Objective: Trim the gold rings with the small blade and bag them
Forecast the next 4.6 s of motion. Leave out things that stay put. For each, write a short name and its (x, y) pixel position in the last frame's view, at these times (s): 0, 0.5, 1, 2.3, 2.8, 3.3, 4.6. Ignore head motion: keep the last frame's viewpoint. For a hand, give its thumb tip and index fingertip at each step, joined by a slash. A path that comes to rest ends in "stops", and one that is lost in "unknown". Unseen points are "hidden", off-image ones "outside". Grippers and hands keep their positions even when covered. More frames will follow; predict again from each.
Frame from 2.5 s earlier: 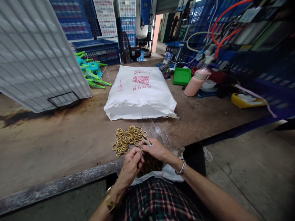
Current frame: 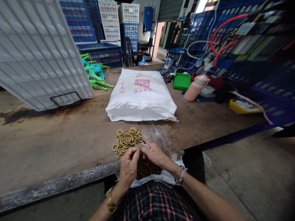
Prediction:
small blade with white handle: (146, 145) (148, 144) (141, 152) (144, 137) (147, 135) (148, 144) (145, 149)
right hand: (140, 146)/(143, 153) (144, 146)/(144, 150) (145, 152)/(142, 152) (143, 138)/(141, 136) (144, 136)/(142, 138) (141, 147)/(143, 152) (145, 150)/(143, 152)

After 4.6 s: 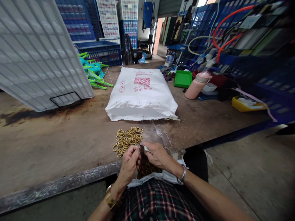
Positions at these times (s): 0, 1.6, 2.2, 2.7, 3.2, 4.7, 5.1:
small blade with white handle: (145, 149) (140, 127) (147, 133) (146, 139) (147, 134) (142, 146) (143, 137)
gold ring: hidden hidden (139, 137) (139, 141) (142, 142) (138, 145) (139, 144)
left hand: (139, 148)/(140, 153) (136, 150)/(137, 152) (140, 140)/(137, 140) (140, 144)/(142, 145) (141, 142)/(142, 146) (139, 144)/(138, 149) (140, 145)/(139, 149)
right hand: (146, 150)/(143, 152) (140, 130)/(140, 129) (141, 136)/(141, 137) (141, 139)/(142, 143) (142, 137)/(144, 143) (146, 147)/(142, 145) (146, 141)/(143, 139)

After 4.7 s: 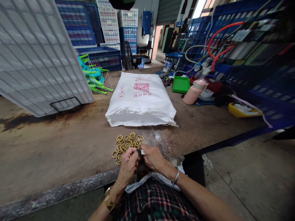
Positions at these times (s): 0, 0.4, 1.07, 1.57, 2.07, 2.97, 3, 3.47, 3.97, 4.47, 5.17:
small blade with white handle: (142, 152) (143, 143) (140, 132) (146, 136) (144, 142) (141, 150) (141, 150) (142, 151) (145, 133) (145, 136) (143, 142)
gold ring: hidden hidden hidden (139, 140) (136, 145) (136, 150) (136, 150) (138, 150) hidden hidden hidden
gold ring: hidden hidden hidden hidden (141, 135) (141, 135) (141, 135) (141, 135) (141, 135) (140, 140) (136, 147)
left hand: (138, 151)/(138, 156) (139, 152)/(139, 157) (135, 152)/(137, 152) (135, 146)/(135, 149) (136, 148)/(137, 151) (136, 149)/(136, 154) (136, 149)/(136, 154) (136, 150)/(136, 157) (134, 148)/(134, 153) (133, 149)/(133, 152) (137, 149)/(138, 154)
right hand: (145, 153)/(141, 152) (146, 147)/(143, 145) (139, 134)/(139, 132) (141, 138)/(141, 139) (138, 144)/(139, 146) (143, 153)/(140, 155) (143, 153)/(140, 155) (145, 153)/(140, 151) (144, 134)/(145, 133) (144, 137)/(142, 138) (137, 145)/(141, 150)

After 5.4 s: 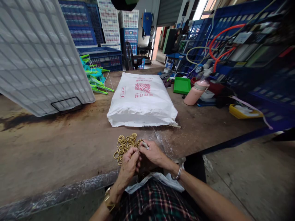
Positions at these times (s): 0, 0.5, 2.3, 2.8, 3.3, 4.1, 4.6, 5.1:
small blade with white handle: (145, 144) (145, 150) (170, 189) (141, 158) (139, 152) (151, 154) (150, 158) (145, 164)
left hand: (139, 150)/(140, 155) (139, 149)/(138, 154) (151, 177)/(151, 173) (149, 181)/(151, 183) (151, 188)/(153, 189) (144, 162)/(143, 165) (145, 166)/(146, 170) (144, 164)/(144, 168)
right hand: (139, 147)/(141, 151) (144, 151)/(142, 153) (164, 188)/(159, 190) (141, 160)/(139, 154) (144, 154)/(140, 151) (147, 158)/(148, 163) (145, 160)/(148, 166) (149, 168)/(145, 168)

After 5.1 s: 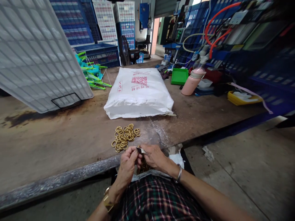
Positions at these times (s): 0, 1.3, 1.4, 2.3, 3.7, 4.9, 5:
small blade with white handle: (142, 150) (139, 129) (138, 129) (142, 130) (143, 137) (141, 144) (141, 142)
gold ring: (138, 150) (134, 155) (133, 155) (133, 158) hidden hidden hidden
left hand: (138, 149)/(140, 153) (134, 151)/(135, 156) (133, 150)/(133, 154) (137, 144)/(136, 150) (139, 140)/(139, 145) (136, 141)/(136, 147) (136, 141)/(135, 147)
right hand: (145, 153)/(141, 154) (139, 131)/(138, 128) (137, 131)/(136, 129) (142, 132)/(141, 130) (138, 138)/(141, 141) (145, 144)/(141, 142) (145, 144)/(141, 141)

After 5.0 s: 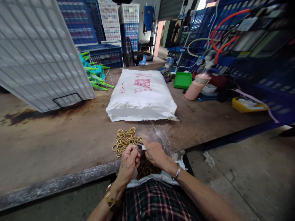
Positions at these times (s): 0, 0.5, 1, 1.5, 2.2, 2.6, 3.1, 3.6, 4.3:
small blade with white handle: (142, 147) (146, 142) (147, 147) (146, 143) (144, 144) (142, 153) (140, 153) (141, 134) (145, 132)
gold ring: hidden (134, 163) hidden hidden hidden hidden hidden (130, 170) hidden
gold ring: hidden (139, 148) (139, 151) (137, 153) (137, 150) (137, 151) (136, 153) (135, 159) hidden
left hand: (138, 146)/(137, 153) (136, 146)/(138, 152) (137, 150)/(134, 154) (137, 150)/(136, 153) (136, 151)/(137, 155) (135, 150)/(136, 154) (136, 151)/(136, 157) (134, 151)/(133, 156) (133, 144)/(133, 145)
right hand: (147, 149)/(143, 145) (141, 144)/(141, 151) (140, 148)/(139, 151) (139, 144)/(142, 154) (138, 146)/(138, 151) (143, 153)/(138, 154) (143, 154)/(139, 154) (141, 136)/(138, 135) (140, 137)/(140, 136)

